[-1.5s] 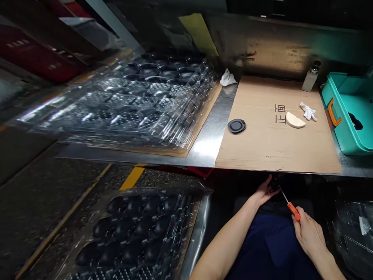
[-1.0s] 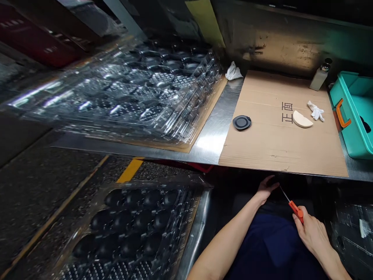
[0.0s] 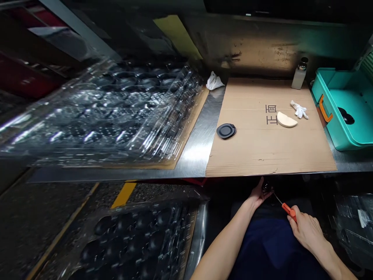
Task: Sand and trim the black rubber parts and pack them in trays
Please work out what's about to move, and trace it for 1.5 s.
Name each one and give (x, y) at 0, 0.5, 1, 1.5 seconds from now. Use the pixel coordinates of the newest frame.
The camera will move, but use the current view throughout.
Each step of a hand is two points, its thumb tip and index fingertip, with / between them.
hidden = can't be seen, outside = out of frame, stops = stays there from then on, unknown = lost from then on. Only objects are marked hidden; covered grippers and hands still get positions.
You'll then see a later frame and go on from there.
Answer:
orange-handled trimming tool: (287, 208) (290, 206) (289, 211) (317, 211)
left hand: (263, 177)/(268, 184) (273, 184)/(271, 183) (276, 189)/(271, 182) (274, 190)/(270, 185)
right hand: (292, 216)/(292, 215) (295, 213)/(295, 213) (295, 219)/(296, 219) (318, 214)/(316, 211)

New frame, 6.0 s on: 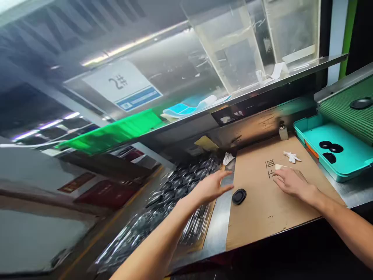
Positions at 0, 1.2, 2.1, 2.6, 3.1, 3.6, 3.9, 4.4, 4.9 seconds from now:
cream half-round sanding sponge: (279, 167) hidden (264, 153) (270, 157) (266, 161) (270, 155) (271, 150) (274, 151) (271, 156)
black round rubber part: hidden (311, 126) (268, 163) (269, 163) (269, 160) (271, 164) stops
left hand: (231, 183)/(230, 173) (317, 117)/(307, 120) (265, 159)/(271, 155) (263, 158)/(269, 155) (265, 159)/(271, 156) (266, 160)/(271, 156) (266, 160)/(272, 156) (265, 161)/(271, 157) (265, 161)/(268, 157)
right hand: (273, 181)/(273, 181) (272, 171)/(272, 167) (269, 164)/(267, 160) (275, 165)/(274, 155) (270, 163)/(269, 163) (272, 159)/(272, 155) (273, 158)/(274, 154) stops

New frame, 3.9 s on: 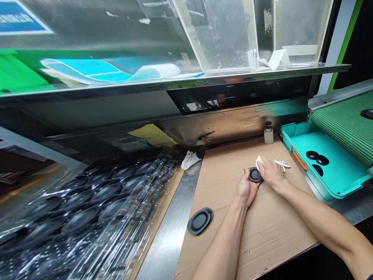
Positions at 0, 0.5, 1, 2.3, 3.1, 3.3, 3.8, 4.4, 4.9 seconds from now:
cream half-round sanding sponge: (259, 163) (264, 163) (260, 171) (269, 196) stops
small twisted white cloth: (283, 165) (283, 165) (283, 165) hidden hidden hidden hidden (262, 176) (251, 175)
black round rubber part: (255, 175) (254, 175) (252, 176) (257, 179) (257, 181) (259, 183) (262, 184) (256, 180) (253, 173)
left hand: (248, 170)/(256, 165) (247, 171)/(254, 167) (246, 171)/(251, 166) (250, 169)/(264, 175) (247, 167)/(264, 176) (250, 166)/(265, 178) (255, 167)/(268, 185) (247, 166)/(260, 175) (247, 166)/(257, 172)
right hand: (257, 169)/(258, 163) (262, 168)/(262, 162) (261, 169)/(261, 163) (260, 171)/(259, 174) (262, 172)/(262, 176) (260, 174)/(259, 177) (262, 174)/(262, 179) (256, 174)/(256, 173) (255, 181)/(250, 182)

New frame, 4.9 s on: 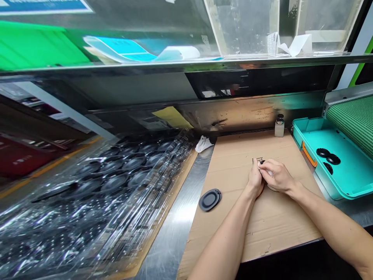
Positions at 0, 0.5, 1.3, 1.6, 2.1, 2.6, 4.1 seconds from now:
small twisted white cloth: (260, 164) (269, 164) (279, 163) stops
black round rubber part: (262, 163) (264, 168) (251, 162) (249, 162) (252, 161) (261, 166) (254, 172)
left hand: (256, 156)/(266, 163) (255, 156)/(266, 166) (242, 158)/(256, 156) (242, 159)/(255, 155) (244, 156)/(257, 155) (271, 167)/(256, 149) (259, 175)/(254, 158)
right hand: (263, 171)/(258, 171) (268, 168)/(264, 168) (277, 163)/(275, 162) stops

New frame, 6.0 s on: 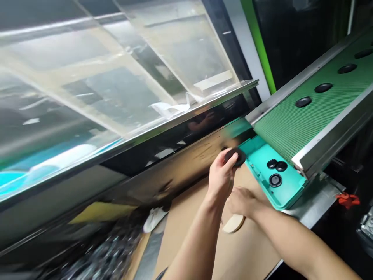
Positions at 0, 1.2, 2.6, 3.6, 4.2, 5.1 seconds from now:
cream half-round sanding sponge: (234, 223) (234, 223) (234, 223) (234, 223) (235, 223) (216, 196)
small twisted white cloth: hidden hidden hidden (212, 199) (238, 190) (238, 190)
black round rubber part: (235, 158) (212, 216) (215, 210) (215, 208) (205, 209) (211, 208)
left hand: (239, 156)/(236, 152) (208, 203)/(212, 202) (207, 203)/(214, 200) (210, 203)/(214, 201) (196, 209)/(201, 201) (204, 206)/(210, 201)
right hand: (230, 203)/(229, 200) (211, 210)/(209, 211) (219, 209)/(219, 211) (216, 201)/(220, 202) (238, 230)/(230, 219) (213, 212)/(214, 201)

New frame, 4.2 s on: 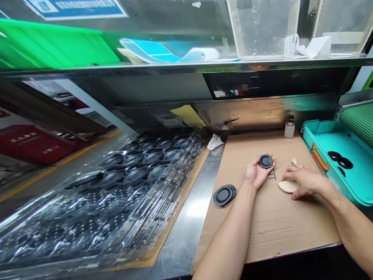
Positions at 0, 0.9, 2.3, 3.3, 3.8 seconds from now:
cream half-round sanding sponge: (287, 187) (277, 156) (271, 166) (286, 155) (280, 183)
left hand: (260, 157)/(266, 152) (264, 157)/(273, 157) (268, 157)/(276, 158) (264, 158)/(275, 158) (253, 155)/(265, 152)
right hand: (291, 193)/(284, 180) (273, 167)/(273, 159) (273, 166)/(277, 165) (286, 156)/(291, 158) (289, 157)/(290, 158)

